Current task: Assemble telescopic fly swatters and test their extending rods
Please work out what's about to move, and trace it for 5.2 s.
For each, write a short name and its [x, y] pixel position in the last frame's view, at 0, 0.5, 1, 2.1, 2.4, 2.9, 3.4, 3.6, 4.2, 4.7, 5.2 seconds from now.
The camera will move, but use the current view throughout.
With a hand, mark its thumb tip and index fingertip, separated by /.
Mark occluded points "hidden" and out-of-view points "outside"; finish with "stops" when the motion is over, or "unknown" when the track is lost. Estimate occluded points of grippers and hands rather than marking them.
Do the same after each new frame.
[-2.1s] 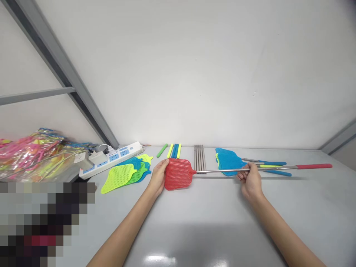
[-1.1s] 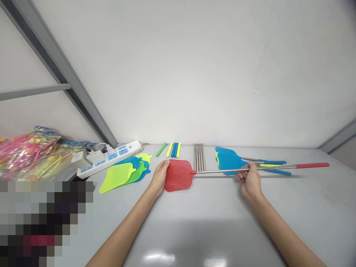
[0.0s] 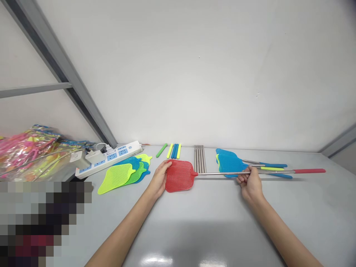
red telescopic fly swatter: [239, 173] [239, 173] [241, 172] [244, 170] [244, 169] [244, 169] [243, 169] [241, 169] [226, 174] [222, 174] [220, 174]
left hand: [172, 163]/[174, 162] [171, 162]/[173, 163] [177, 166]/[181, 163] [177, 169]/[178, 160] [178, 168]/[178, 166] [179, 166]/[180, 173] [180, 169]/[183, 171] [182, 169]/[185, 171] [185, 171]/[189, 172] [178, 165]/[181, 166] [178, 166]/[185, 171]
right hand: [248, 166]/[250, 175] [248, 166]/[250, 175] [254, 167]/[255, 173] [257, 167]/[258, 173] [256, 167]/[258, 173] [257, 167]/[259, 173] [254, 166]/[256, 173] [251, 167]/[253, 174] [234, 167]/[237, 179] [231, 168]/[234, 180] [230, 168]/[234, 181]

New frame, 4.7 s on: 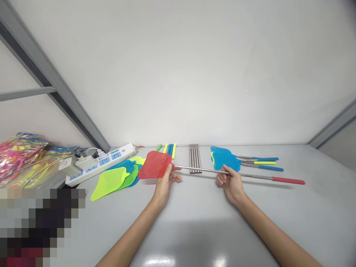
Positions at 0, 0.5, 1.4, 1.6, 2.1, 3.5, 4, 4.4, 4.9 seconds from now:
red telescopic fly swatter: [216, 171] [214, 172] [214, 172] [214, 172] [214, 173] [207, 174] [198, 188] [198, 191] [198, 194]
left hand: [172, 166]/[176, 166] [172, 166]/[180, 171] [174, 168]/[181, 171] [175, 168]/[181, 171] [176, 169]/[182, 170] [179, 168]/[186, 167] [193, 183]/[194, 204] [194, 186]/[189, 204] [195, 189]/[188, 208]
right hand: [225, 165]/[228, 177] [224, 166]/[227, 177] [222, 167]/[228, 180] [222, 168]/[228, 180] [222, 168]/[228, 180] [216, 169]/[221, 182] [206, 181]/[211, 201] [204, 184]/[208, 208] [203, 188]/[207, 213]

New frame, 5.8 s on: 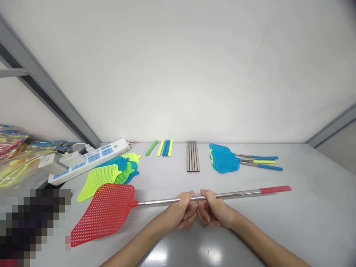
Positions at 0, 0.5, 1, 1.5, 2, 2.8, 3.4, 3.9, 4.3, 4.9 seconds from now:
red telescopic fly swatter: [196, 198] [198, 188] [194, 181] [199, 196] [201, 199] [203, 202] [199, 196] [201, 194] [206, 187] [212, 179]
left hand: [194, 193]/[185, 216] [183, 177]/[184, 197] [155, 168]/[154, 183] [161, 183]/[159, 198] [164, 188]/[162, 203] [168, 191]/[167, 208] [172, 183]/[169, 201] [177, 180]/[175, 189] [170, 177]/[176, 174] [160, 174]/[169, 167]
right hand: [200, 190]/[208, 219] [204, 180]/[210, 200] [219, 170]/[224, 177] [225, 182]/[231, 194] [225, 183]/[230, 197] [221, 187]/[227, 201] [221, 182]/[227, 195] [221, 180]/[227, 192] [225, 176]/[230, 187] [230, 171]/[236, 181]

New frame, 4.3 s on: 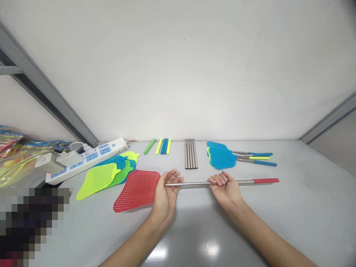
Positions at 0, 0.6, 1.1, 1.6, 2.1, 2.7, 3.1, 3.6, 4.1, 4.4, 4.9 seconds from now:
red telescopic fly swatter: [204, 183] [210, 175] [213, 182] [214, 185] [213, 187] [213, 190] [213, 185] [212, 185] [210, 187] [209, 187] [206, 189]
left hand: [169, 175]/[174, 172] [159, 172]/[167, 165] [172, 182]/[177, 178] [171, 183]/[177, 177] [173, 184]/[180, 179] [175, 187]/[182, 181] [173, 184]/[182, 180] [173, 182]/[181, 179] [170, 180]/[179, 181] [171, 179]/[178, 182] [166, 178]/[176, 182]
right hand: [222, 173]/[227, 183] [227, 168]/[232, 177] [230, 168]/[235, 179] [230, 173]/[234, 184] [227, 174]/[231, 187] [226, 177]/[229, 189] [224, 174]/[228, 184] [223, 174]/[228, 183] [223, 175]/[227, 187] [223, 176]/[226, 188] [220, 178]/[224, 191]

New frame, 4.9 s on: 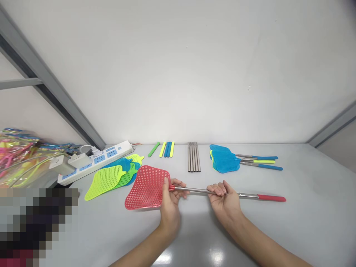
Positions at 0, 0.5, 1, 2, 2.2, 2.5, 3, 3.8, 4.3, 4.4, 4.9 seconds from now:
red telescopic fly swatter: [209, 191] [208, 192] [208, 193] [208, 192] [208, 192] [210, 189] [209, 189] [211, 188] [214, 185] [214, 183] [214, 186]
left hand: [169, 180]/[179, 183] [169, 177]/[172, 175] [171, 176]/[173, 177] [166, 178]/[174, 171] [170, 178]/[185, 177] [183, 178]/[209, 201] [162, 162]/[170, 164] [160, 161]/[168, 161] [155, 159]/[161, 162] [154, 159]/[159, 159] [192, 193]/[192, 189]
right hand: [223, 181]/[227, 194] [221, 182]/[226, 195] [220, 183]/[226, 196] [220, 183]/[226, 195] [220, 183]/[226, 195] [222, 180]/[228, 191] [221, 179]/[227, 189] [221, 179]/[228, 188] [224, 177]/[231, 184] stops

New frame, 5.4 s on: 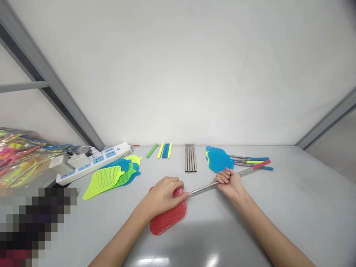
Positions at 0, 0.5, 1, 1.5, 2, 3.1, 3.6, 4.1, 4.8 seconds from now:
red telescopic fly swatter: [219, 182] [223, 178] [226, 177] [226, 177] [225, 178] [217, 188] [218, 190] [215, 185] [209, 181]
left hand: [189, 193]/[183, 195] [189, 208]/[189, 172] [182, 211]/[181, 168] [180, 210]/[179, 168] [181, 208]/[180, 168] [191, 194]/[187, 205] [192, 197]/[188, 208] [193, 192]/[189, 201] [189, 190]/[184, 196]
right hand: [224, 168]/[230, 175] [229, 167]/[236, 172] [233, 167]/[240, 171] [234, 166]/[241, 171] [231, 167]/[238, 172] [224, 173]/[227, 185] [222, 176]/[224, 188] [219, 171]/[223, 181] [230, 168]/[233, 172]

